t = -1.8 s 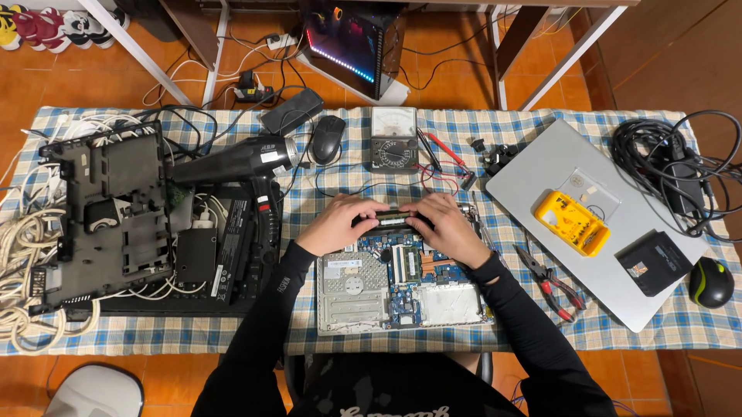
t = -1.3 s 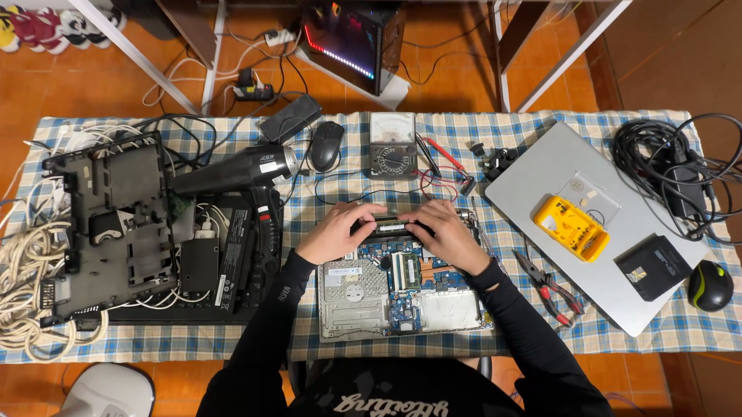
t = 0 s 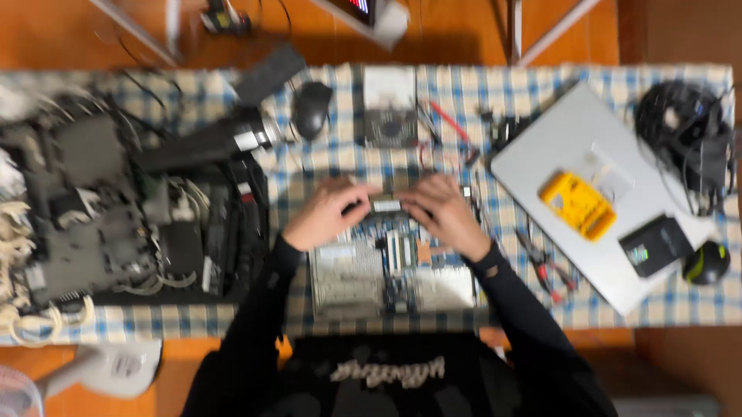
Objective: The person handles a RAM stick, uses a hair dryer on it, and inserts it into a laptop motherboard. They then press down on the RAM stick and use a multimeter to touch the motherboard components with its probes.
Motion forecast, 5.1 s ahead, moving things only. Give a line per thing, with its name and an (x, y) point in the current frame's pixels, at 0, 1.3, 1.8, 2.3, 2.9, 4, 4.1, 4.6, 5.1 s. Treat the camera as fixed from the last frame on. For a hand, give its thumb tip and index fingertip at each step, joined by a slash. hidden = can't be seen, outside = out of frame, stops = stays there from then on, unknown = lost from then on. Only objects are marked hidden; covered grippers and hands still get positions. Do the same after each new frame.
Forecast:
red multimeter probe: (450, 123) (450, 123) (453, 134) (449, 137) (454, 132) (476, 159) (504, 155) (476, 179) (531, 162)
black multimeter probe: (429, 125) (429, 125) (437, 132) (432, 130) (435, 121) (351, 167) (349, 167) (344, 171) (345, 176)
left hand: (368, 208)/(377, 191) (370, 215)/(375, 204) (369, 218)/(376, 205) (370, 216)/(376, 203) (370, 210)/(376, 200) (355, 167)/(362, 163) (358, 170)/(363, 164) (351, 173)/(361, 161) (354, 177)/(360, 161)
right hand: (405, 212)/(399, 198) (444, 139)/(457, 113) (437, 150)/(449, 117) (437, 149)/(448, 134) (446, 141)/(449, 122) (471, 156)/(471, 153) (495, 150)/(495, 146) (475, 174)/(464, 178) (519, 158)/(511, 156)

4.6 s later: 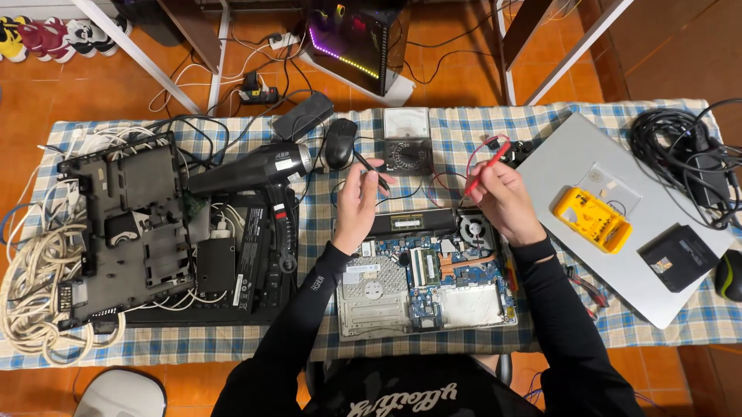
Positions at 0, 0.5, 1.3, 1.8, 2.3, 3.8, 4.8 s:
red multimeter probe: (487, 168) (533, 150) (447, 187) (443, 191) stops
black multimeter probe: (370, 169) (372, 171) (388, 180) (391, 181) stops
left hand: (375, 175)/(382, 166) (378, 177)/(382, 164) (401, 193)/(398, 186) (402, 195)/(399, 187) (405, 193)/(399, 187) (407, 198)/(402, 193) (407, 198)/(403, 192)
right hand: (485, 170)/(475, 175) (522, 154)/(515, 155) (433, 194)/(435, 190) (430, 196)/(433, 195) (425, 198)/(429, 192) (428, 202)/(429, 200) (428, 201)/(429, 199)

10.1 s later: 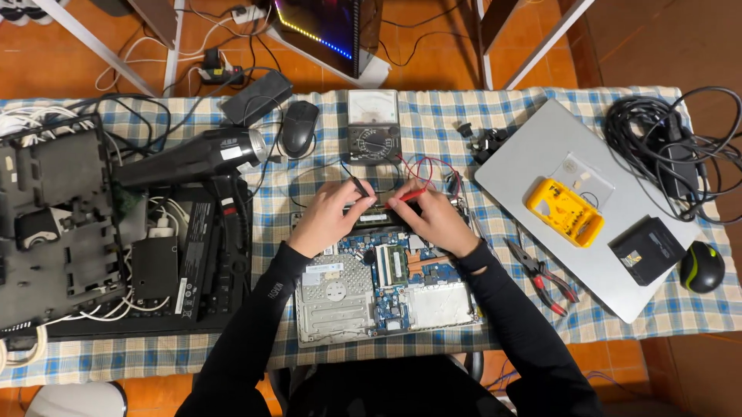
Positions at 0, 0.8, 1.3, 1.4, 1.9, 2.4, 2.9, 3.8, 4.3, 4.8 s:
red multimeter probe: (409, 197) (412, 201) (413, 196) (421, 188) (427, 182) (429, 187) (425, 191) (426, 180) (427, 174) (422, 183)
black multimeter probe: (359, 186) (362, 190) (363, 186) (371, 177) (377, 171) (379, 176) (374, 179) (376, 169) (377, 162) (370, 172)
left hand: (373, 199)/(368, 192) (375, 203)/(372, 194) (378, 200)/(374, 192) (383, 194)/(379, 187) (388, 190)/(385, 181) (389, 190)/(385, 182) (388, 190)/(384, 182) (388, 182)/(385, 174) (386, 182)/(383, 175) (382, 188)/(380, 180)
right hand: (394, 204)/(396, 199) (395, 209)/(398, 204) (398, 205)/(402, 202) (405, 198)/(408, 193) (411, 193)/(413, 189) (411, 193)/(414, 190) (408, 198)/(410, 194) (409, 190)/(410, 187) (410, 184)/(412, 182) (404, 191)/(407, 188)

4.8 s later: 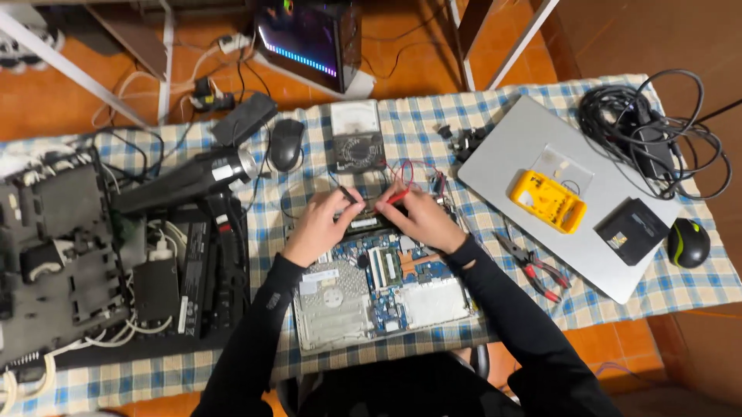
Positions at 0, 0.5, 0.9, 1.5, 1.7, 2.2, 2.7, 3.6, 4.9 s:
red multimeter probe: (397, 197) (389, 204) (392, 209) (389, 210) (389, 210) (389, 210) (388, 212) (389, 212) (382, 205)
black multimeter probe: (347, 193) (342, 201) (345, 204) (341, 206) (342, 205) (341, 208) (340, 208) (342, 208) (335, 200)
left hand: (360, 207)/(357, 200) (355, 213)/(350, 206) (356, 218)/(352, 211) (354, 216)/(350, 209) (353, 220)/(350, 213) (353, 220)/(349, 213) (352, 219)/(348, 213) (353, 218)/(351, 212) (350, 211)/(346, 206)
right hand: (380, 208)/(383, 204) (376, 214)/(377, 208) (379, 219)/(381, 215) (374, 218)/(376, 213) (376, 220)/(379, 216) (374, 220)/(376, 216) (373, 222)/(375, 218) (375, 222)/(377, 217) (369, 214)/(372, 210)

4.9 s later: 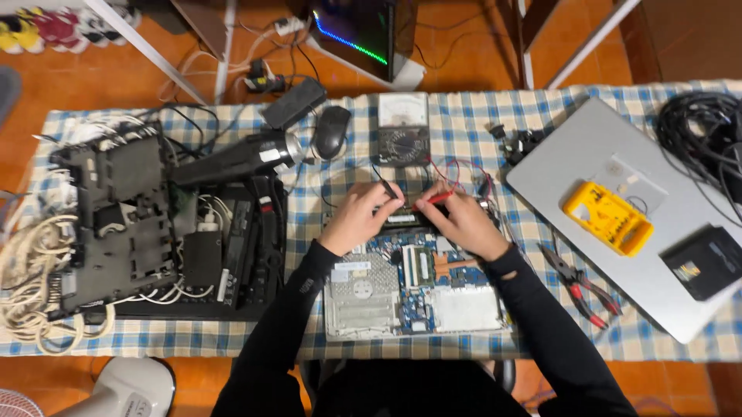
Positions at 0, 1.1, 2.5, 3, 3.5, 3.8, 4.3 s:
left hand: (402, 202)/(399, 196) (389, 199)/(385, 194) (397, 205)/(393, 200) (398, 209)/(394, 205) (398, 214)/(393, 209) stops

